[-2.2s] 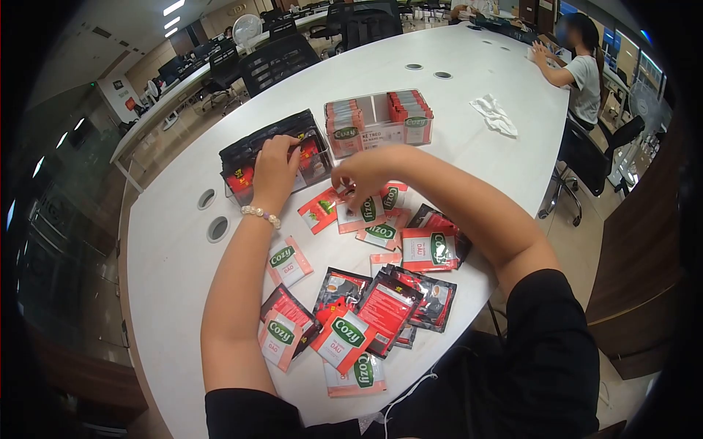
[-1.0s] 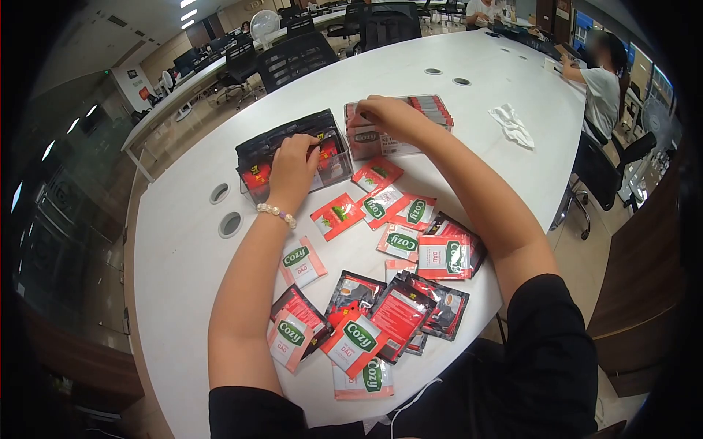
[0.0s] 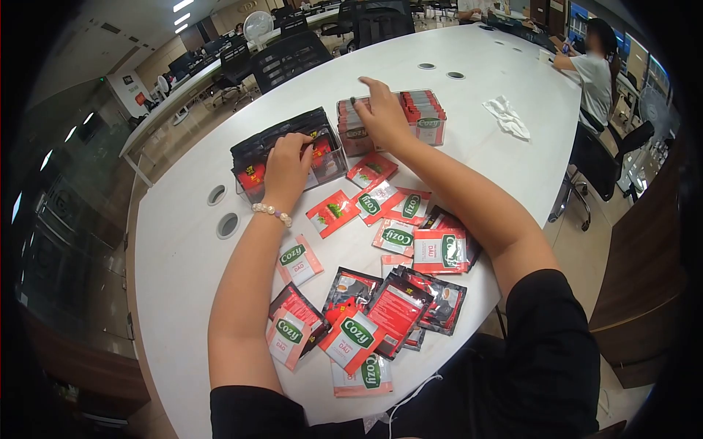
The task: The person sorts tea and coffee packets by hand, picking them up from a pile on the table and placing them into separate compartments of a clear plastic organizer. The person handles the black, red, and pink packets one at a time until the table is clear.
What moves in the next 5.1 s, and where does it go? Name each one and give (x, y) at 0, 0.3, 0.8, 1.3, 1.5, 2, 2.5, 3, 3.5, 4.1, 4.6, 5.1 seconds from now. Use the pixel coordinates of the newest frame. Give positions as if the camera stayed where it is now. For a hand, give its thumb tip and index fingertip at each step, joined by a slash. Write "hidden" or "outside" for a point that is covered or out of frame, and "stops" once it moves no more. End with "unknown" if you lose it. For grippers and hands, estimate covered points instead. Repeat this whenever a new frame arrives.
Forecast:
red strawberry tea packet: (371, 171) (371, 171) (357, 174) (370, 138) (377, 83) (384, 107) (386, 105) hidden hidden hidden hidden hidden
red strawberry tea packet: (332, 213) (332, 213) (332, 213) (332, 213) (332, 213) (332, 213) (332, 213) (332, 213) (348, 189) (355, 188) (385, 84) (386, 106)
right hand: (354, 104)/(359, 81) (348, 115)/(349, 87) (361, 191)/(354, 166) (370, 140)/(355, 133) (384, 90)/(371, 76) (387, 100)/(374, 89) (391, 100)/(385, 97) (334, 198)/(325, 183) (363, 199)/(351, 186) (373, 192)/(359, 180) (389, 87)/(385, 79) (383, 95)/(376, 89)

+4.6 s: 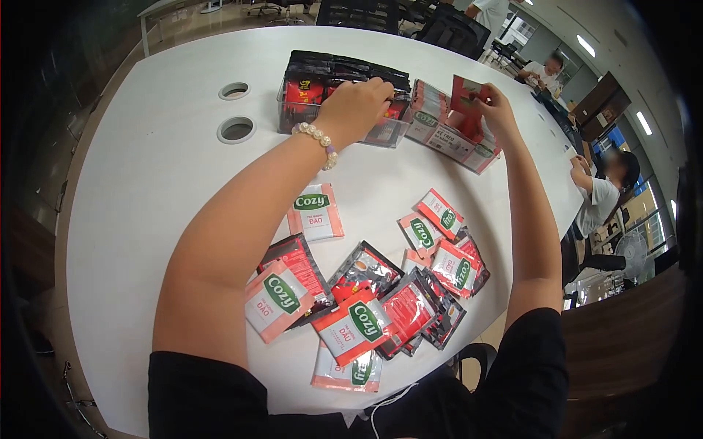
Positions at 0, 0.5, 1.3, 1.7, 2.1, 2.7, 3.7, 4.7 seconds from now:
red strawberry tea packet: (469, 95) (457, 113) hidden hidden hidden hidden hidden hidden
pink Cozy tea packet: (455, 269) (455, 269) (455, 269) (455, 269) (455, 269) (448, 267) (502, 140) (480, 155)
right hand: (473, 101)/(473, 92) (463, 103)/(461, 94) (451, 130)/(442, 122) (457, 110)/(452, 88) (451, 119)/(450, 95) (439, 259)/(443, 219) (513, 144)/(515, 126) (466, 145)/(467, 136)

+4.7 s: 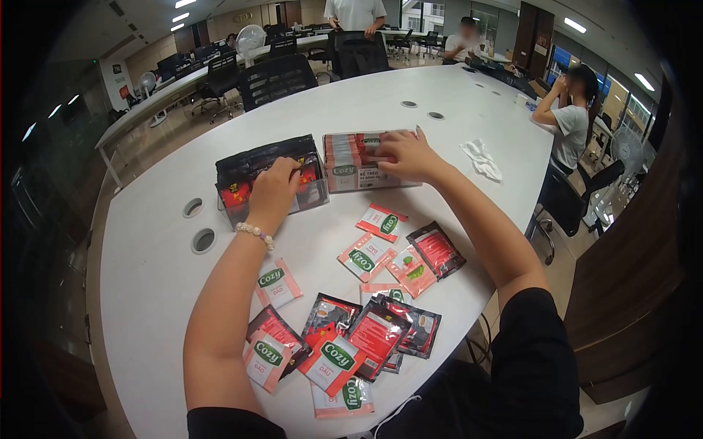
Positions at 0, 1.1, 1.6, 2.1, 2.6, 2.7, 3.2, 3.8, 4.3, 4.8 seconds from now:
red Cozy tea packet: (381, 222) (384, 139) (374, 151) (373, 151) hidden hidden hidden hidden hidden hidden
right hand: (385, 167)/(385, 158) (397, 140)/(391, 131) (366, 151)/(371, 144) (364, 142)/(368, 141) (356, 148)/(365, 155) (357, 152)/(368, 161) (357, 159)/(368, 165) (359, 145)/(374, 142) (350, 156)/(365, 161) (344, 161)/(360, 167)

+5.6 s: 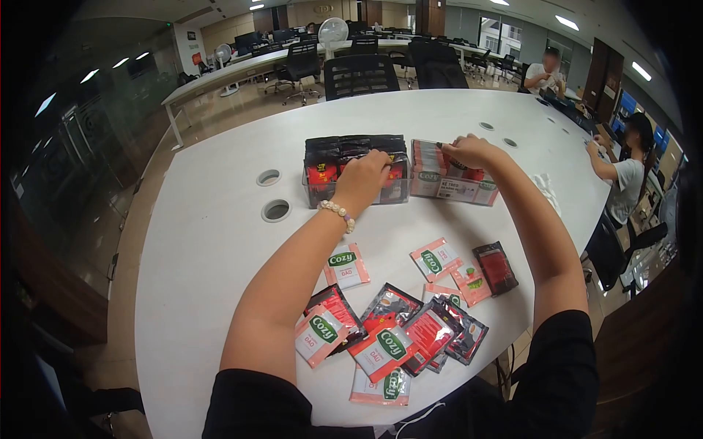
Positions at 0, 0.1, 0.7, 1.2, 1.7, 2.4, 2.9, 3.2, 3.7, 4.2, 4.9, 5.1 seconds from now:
pink Cozy tea packet: (436, 260) (436, 260) (436, 260) (435, 262) (444, 156) (425, 180) stops
red Cozy tea packet: (383, 350) (383, 350) (383, 350) (383, 350) (383, 350) (383, 350) (381, 352) (385, 316) (387, 310) (393, 292) (457, 161) (454, 165)
black G7 coffee packet: (390, 309) (390, 309) (390, 309) (390, 309) (390, 309) (390, 309) (390, 309) (389, 289) (382, 326) stops
right hand: (442, 149)/(452, 156) (441, 153)/(453, 154) (442, 157)/(457, 170) (444, 265)/(428, 245) (458, 158)/(461, 152) (439, 174)/(434, 167) (413, 376)/(387, 348) (409, 331)/(391, 317) (401, 290)/(396, 270) (400, 281)/(405, 275) (460, 161)/(460, 153) (456, 156)/(457, 139)

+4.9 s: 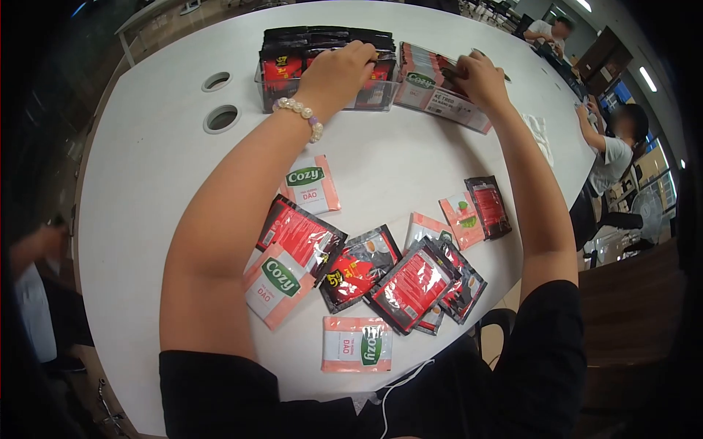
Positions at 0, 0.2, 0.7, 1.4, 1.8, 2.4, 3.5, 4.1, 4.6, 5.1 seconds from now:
pink tea packet with fruit picture: (462, 218) (462, 218) (462, 223) (448, 78) (460, 80) (460, 80) (460, 80) (460, 80) hidden hidden
pink Cozy tea packet: (426, 229) (426, 229) (426, 229) (426, 229) (426, 229) (419, 226) (433, 153) (413, 143) (465, 95) (451, 82)
right hand: (458, 77)/(459, 68) (458, 69)/(462, 51) (471, 231)/(462, 199) (457, 83)/(459, 78) (435, 194)/(434, 172) (431, 222)/(434, 192) (446, 177)/(446, 147) (431, 153)/(442, 134) (482, 94)/(480, 92) (464, 81)/(464, 67)

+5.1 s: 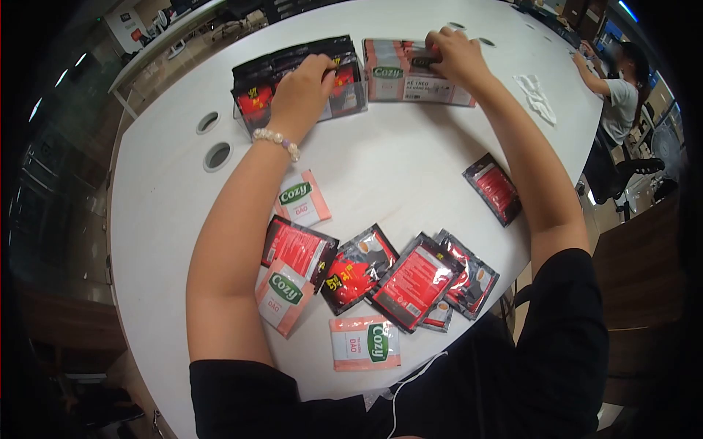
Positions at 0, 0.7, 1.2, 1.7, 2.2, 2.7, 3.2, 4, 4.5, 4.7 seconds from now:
pink Cozy tea packet: (365, 342) (358, 262) (359, 215) (412, 80) (422, 62) (417, 65) (417, 65) hidden hidden hidden
pink Cozy tea packet: (301, 201) (301, 201) (301, 201) (301, 201) (301, 201) (266, 176) (358, 33) (405, 58) (422, 68) hidden
pink Cozy tea packet: (281, 296) (281, 296) (281, 296) (281, 296) (281, 296) (281, 296) (281, 296) (281, 296) (275, 284) (321, 117)
black G7 coffee packet: (358, 269) (355, 191) (348, 165) stops
black and red coffee packet: (416, 282) (421, 202) (440, 182) stops
black G7 coffee packet: (470, 280) (467, 207) (467, 221) stops
left hand: (330, 75)/(329, 67) (331, 74)/(328, 66) (332, 74)/(329, 67) (332, 75)/(329, 66) (332, 75)/(329, 67) (308, 46)/(310, 36) (305, 75)/(301, 40) (307, 81)/(305, 51) stops
right hand: (435, 59)/(431, 44) (383, 293)/(347, 269) (383, 236)/(374, 195) (425, 88)/(426, 60) (425, 56)/(422, 39) (286, 187)/(276, 151) (373, 36)/(369, 3) (368, 81)/(363, 55) (298, 283)/(279, 261) (345, 132)/(331, 99)

